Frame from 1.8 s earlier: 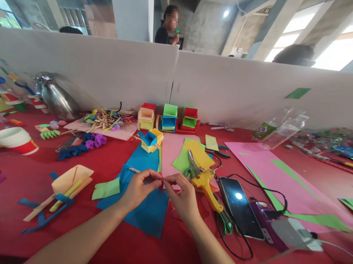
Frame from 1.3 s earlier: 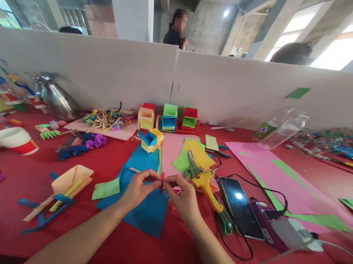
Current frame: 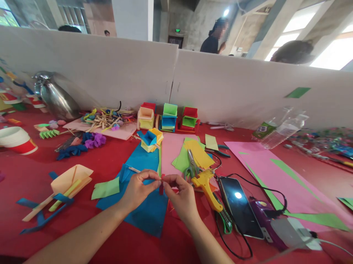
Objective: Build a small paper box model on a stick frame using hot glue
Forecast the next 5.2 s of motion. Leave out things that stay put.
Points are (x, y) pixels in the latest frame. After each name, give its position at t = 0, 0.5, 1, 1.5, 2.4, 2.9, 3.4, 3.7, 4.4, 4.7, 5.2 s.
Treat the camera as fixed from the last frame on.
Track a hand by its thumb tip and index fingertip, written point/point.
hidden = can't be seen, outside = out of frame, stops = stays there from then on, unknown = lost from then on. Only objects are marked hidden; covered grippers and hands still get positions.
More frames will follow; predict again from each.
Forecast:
red paper triangle: (162, 183) (162, 184) (162, 185) (164, 180) (160, 173) (161, 170) (165, 171) (164, 168) (158, 180) (155, 180) (155, 184)
wooden stick with blue paper triangle: (133, 169) (133, 169) (133, 169) (133, 169) (133, 169) (133, 169) (133, 169) (133, 169) (147, 174) (145, 174) (140, 174)
left hand: (161, 181)/(160, 181) (161, 182)/(160, 182) (162, 182)/(160, 183) (160, 177)/(160, 174) (151, 168)/(157, 167) (151, 173)/(154, 179) (158, 176)/(160, 176) (159, 175)/(161, 177) (147, 173)/(147, 175) (150, 174)/(152, 175) (124, 182)/(133, 157)
right hand: (166, 183)/(163, 181) (166, 183)/(163, 185) (166, 183)/(163, 186) (168, 180)/(166, 180) (169, 178)/(166, 174) (174, 176)/(170, 171) (179, 170)/(173, 165) (172, 175)/(174, 168) (159, 185)/(158, 189) (155, 183)/(152, 187) (157, 192)/(159, 170)

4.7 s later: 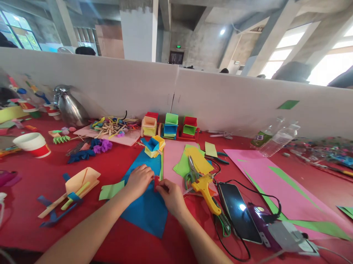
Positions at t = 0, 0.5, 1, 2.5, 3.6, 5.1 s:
red paper triangle: (157, 183) (158, 187) (158, 185) (155, 188) (151, 187) (163, 176)
wooden stick with blue paper triangle: (148, 177) (143, 178) (139, 177) stops
left hand: (152, 178)/(154, 179) (129, 184)/(137, 162) (128, 189)/(136, 173) (164, 183)/(162, 188) (160, 182)/(160, 186) (154, 180)/(157, 184)
right hand: (157, 186)/(155, 190) (159, 195)/(161, 175) (154, 195)/(155, 178) (164, 181)/(161, 183) (161, 185)/(158, 183) (175, 178)/(172, 179)

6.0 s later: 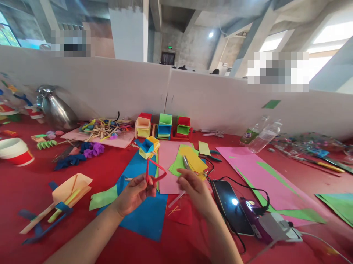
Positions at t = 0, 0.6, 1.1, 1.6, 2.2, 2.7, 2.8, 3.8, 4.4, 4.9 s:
red paper triangle: (155, 172) (145, 177) (152, 188) (152, 192) (152, 192) (152, 192) (152, 192) (152, 189) (166, 183) (168, 184)
yellow hot glue gun: (201, 180) (203, 181) (179, 207) (168, 208) (167, 209) (167, 210) (167, 210) (201, 189) (200, 193) (200, 193)
left hand: (149, 180)/(151, 183) (151, 180)/(150, 182) (154, 192)/(154, 186) (156, 196)/(158, 192) (155, 197)/(157, 191) (155, 196)/(157, 191) (155, 195)/(156, 192) (154, 188)/(150, 193) (132, 168)/(134, 168) (145, 183)/(144, 180)
right hand: (182, 179)/(179, 173) (204, 192)/(204, 183) (174, 217)/(175, 218) (168, 216)/(168, 215) (168, 216)/(169, 218) (167, 215)/(170, 219) (167, 215)/(170, 219) (181, 204)/(181, 191) (165, 189)/(167, 195) (167, 191)/(168, 196)

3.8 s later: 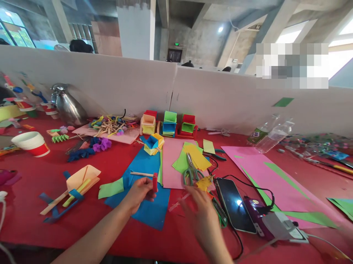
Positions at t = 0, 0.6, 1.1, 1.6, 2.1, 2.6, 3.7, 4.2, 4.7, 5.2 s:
red paper triangle: (155, 183) (169, 178) (171, 179) (173, 177) (170, 178) (168, 179) (165, 183) stops
wooden stick with blue paper triangle: (139, 174) (139, 174) (141, 175) (148, 185) (147, 185) (147, 186) (143, 187) stops
left hand: (157, 182)/(154, 187) (137, 163)/(139, 164) (149, 178)/(148, 175) (159, 180)/(159, 179) (160, 179)/(158, 179) (160, 180)/(158, 178) (158, 179)/(164, 174) stops
right hand: (183, 199)/(184, 187) (168, 184)/(170, 190) (169, 186)/(171, 191) (174, 184)/(171, 181) (172, 187)/(169, 184) (171, 188)/(168, 185) (167, 192)/(165, 189) (170, 181)/(167, 176) (164, 174)/(162, 173) (164, 175)/(164, 175)

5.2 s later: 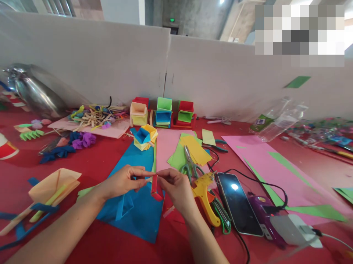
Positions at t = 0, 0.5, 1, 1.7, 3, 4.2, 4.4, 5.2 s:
red paper triangle: (156, 188) (156, 190) (157, 191) (168, 179) (166, 176) (167, 178) (170, 178) (161, 176)
wooden stick with blue paper triangle: (131, 191) (128, 192) (130, 192) (146, 173) (143, 169) (145, 169) (146, 170) (141, 170)
left hand: (149, 181)/(157, 174) (148, 183)/(155, 177) (150, 180)/(155, 177) (137, 178)/(146, 167) (139, 166)/(143, 162) (141, 166)/(145, 162) (142, 167)/(146, 162) (139, 167)/(140, 165)
right hand: (156, 177)/(156, 176) (155, 179)/(154, 175) (157, 179)/(157, 177) (167, 171)/(168, 170) (164, 175)/(164, 171) (165, 173)/(165, 170) (166, 173)/(166, 171) (159, 171)/(160, 171)

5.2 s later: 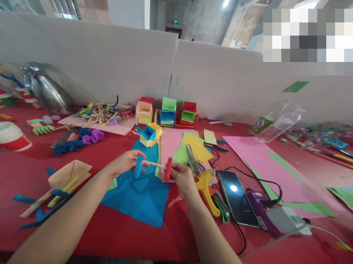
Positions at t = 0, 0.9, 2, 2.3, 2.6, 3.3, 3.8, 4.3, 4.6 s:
red paper triangle: (167, 170) (147, 166) stops
wooden stick with blue paper triangle: (149, 164) (133, 161) stops
light green paper piece: (181, 153) (181, 153) (181, 153) (181, 153) (181, 153) (181, 150) (179, 152) (184, 151) (162, 150)
left hand: (147, 161)/(147, 160) (128, 160)/(131, 158) (121, 187)/(125, 182) (164, 198)/(166, 193) (176, 187)/(179, 173) (171, 182)/(175, 168) (171, 184)/(175, 168) (178, 177)/(176, 162) (166, 162)/(176, 170)
right hand: (166, 165)/(166, 166) (151, 162)/(149, 161) (190, 147)/(190, 145) (203, 160)/(202, 156) (182, 162)/(183, 160) (177, 160)/(181, 162) (179, 161)/(180, 164) (192, 151)/(187, 149) (164, 185)/(163, 190)

